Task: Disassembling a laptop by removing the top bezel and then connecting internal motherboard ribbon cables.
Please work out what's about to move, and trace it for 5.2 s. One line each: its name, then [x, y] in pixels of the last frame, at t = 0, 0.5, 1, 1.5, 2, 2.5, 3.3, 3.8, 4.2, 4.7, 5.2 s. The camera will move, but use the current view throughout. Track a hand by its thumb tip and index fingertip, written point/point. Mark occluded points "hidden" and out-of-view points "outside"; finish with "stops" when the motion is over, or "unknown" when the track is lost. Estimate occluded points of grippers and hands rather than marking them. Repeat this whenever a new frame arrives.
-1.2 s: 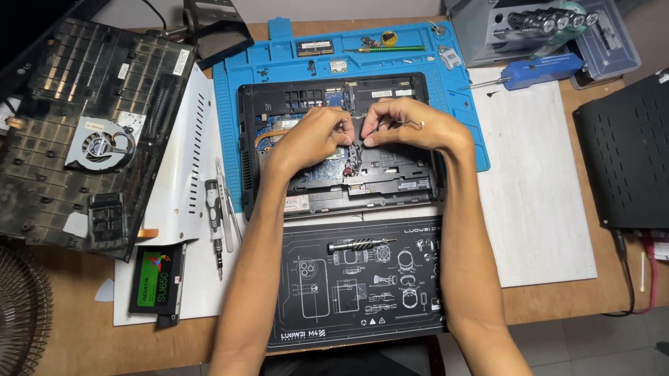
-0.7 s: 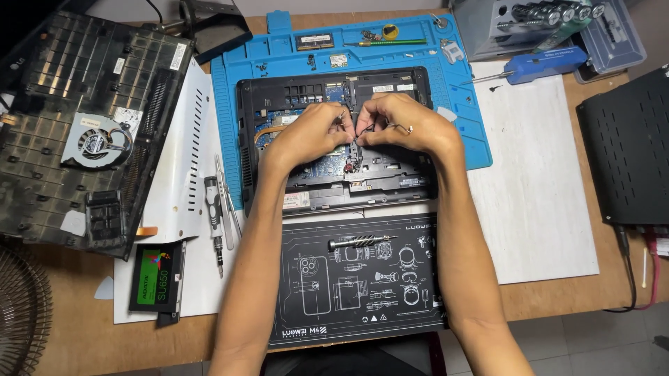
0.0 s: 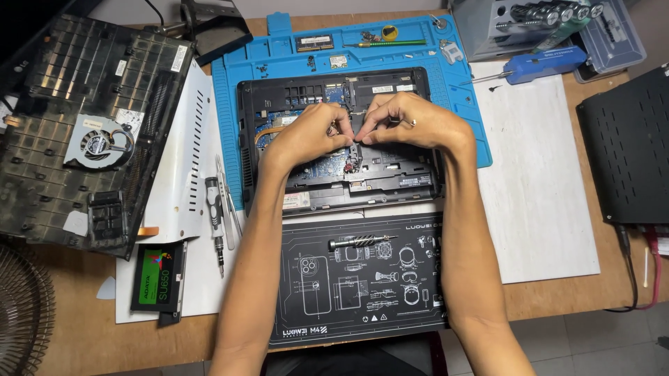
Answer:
thin black antenna cable: [372, 127] [366, 118] [361, 107] [360, 104] [363, 100] [366, 106] [365, 109] [363, 112] stops
left hand: [349, 142]/[348, 142] [349, 143]/[348, 141] [347, 136]/[347, 135] [355, 131]/[346, 115] [358, 132]/[339, 104] [339, 125]/[343, 125] [321, 141]/[350, 138] [324, 142]/[344, 144] [317, 142]/[353, 137] [316, 141]/[352, 141] [322, 141]/[349, 142]
right hand: [364, 143]/[361, 142] [355, 137]/[355, 127] [350, 121]/[352, 118] [347, 117]/[344, 104] [348, 117]/[352, 116] [355, 121]/[367, 126] [361, 124]/[371, 124] [356, 128]/[361, 129] [356, 128]/[366, 128] [352, 130]/[365, 130] [349, 129]/[366, 128]

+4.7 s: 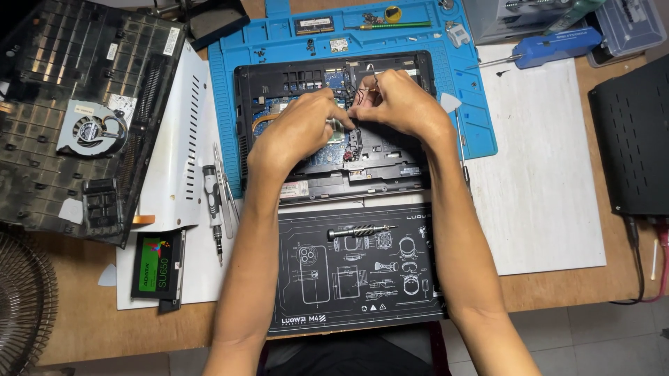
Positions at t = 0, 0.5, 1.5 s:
left hand: [315, 128]/[352, 128] [321, 128]/[349, 129] [334, 106]/[340, 88]

